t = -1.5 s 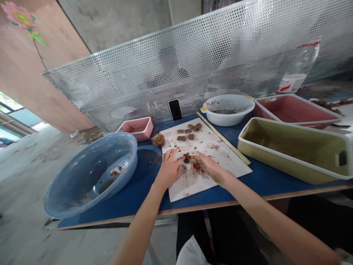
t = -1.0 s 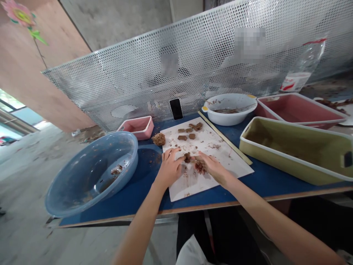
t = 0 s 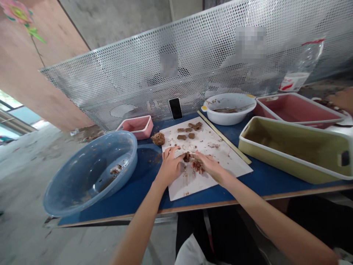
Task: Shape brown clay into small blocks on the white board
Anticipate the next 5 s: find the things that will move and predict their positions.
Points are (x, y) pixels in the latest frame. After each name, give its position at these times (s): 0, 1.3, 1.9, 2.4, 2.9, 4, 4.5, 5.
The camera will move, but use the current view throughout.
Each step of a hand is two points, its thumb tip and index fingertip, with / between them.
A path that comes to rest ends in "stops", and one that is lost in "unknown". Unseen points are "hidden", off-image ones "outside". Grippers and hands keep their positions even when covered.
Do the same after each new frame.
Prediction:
left hand: (175, 162)/(185, 156) (189, 157)/(187, 154) stops
right hand: (193, 152)/(191, 162) (191, 152)/(187, 152) stops

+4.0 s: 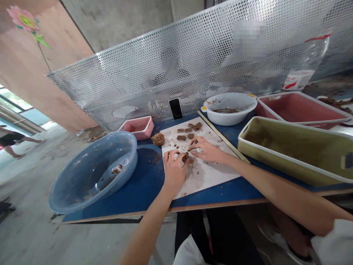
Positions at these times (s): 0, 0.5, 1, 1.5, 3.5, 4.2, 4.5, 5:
left hand: (186, 158)/(186, 156) (185, 159)/(185, 156) (186, 159)/(186, 157) (185, 158)/(186, 157) (179, 165)/(184, 157) (180, 166)/(187, 159) stops

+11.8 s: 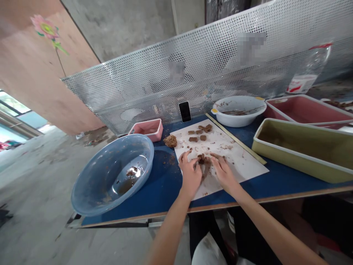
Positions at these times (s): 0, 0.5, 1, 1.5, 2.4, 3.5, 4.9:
left hand: (196, 165)/(201, 160) (196, 166)/(202, 161) (193, 166)/(197, 157) (193, 167)/(197, 157) (201, 165)/(199, 147) (202, 164)/(200, 149) (203, 163)/(200, 150)

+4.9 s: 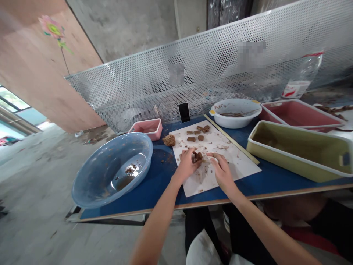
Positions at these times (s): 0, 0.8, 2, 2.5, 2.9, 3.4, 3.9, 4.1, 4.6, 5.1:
left hand: (200, 162)/(197, 149) (201, 161)/(197, 149) (198, 163)/(194, 150) (190, 164)/(192, 149) stops
right hand: (211, 157)/(207, 156) (211, 158)/(207, 155) (211, 157)/(207, 156) (211, 158)/(207, 156) (211, 158)/(207, 156) (202, 161)/(208, 157) (198, 161)/(205, 160) (199, 160)/(205, 160) (200, 160)/(204, 159) (202, 160)/(204, 157)

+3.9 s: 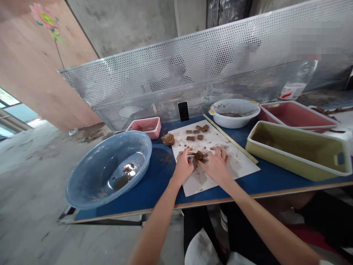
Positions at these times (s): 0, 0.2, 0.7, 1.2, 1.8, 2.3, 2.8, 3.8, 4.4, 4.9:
left hand: (187, 163)/(194, 150) (187, 163)/(194, 150) (188, 162)/(193, 150) (187, 162)/(192, 150) (187, 161)/(192, 151) (192, 148)/(195, 145) (197, 151)/(197, 150) stops
right hand: (198, 160)/(204, 159) (198, 160)/(204, 159) (199, 160)/(203, 159) (202, 159)/(203, 156) (202, 159)/(203, 155) (203, 147)/(204, 147) (202, 151)/(202, 152) stops

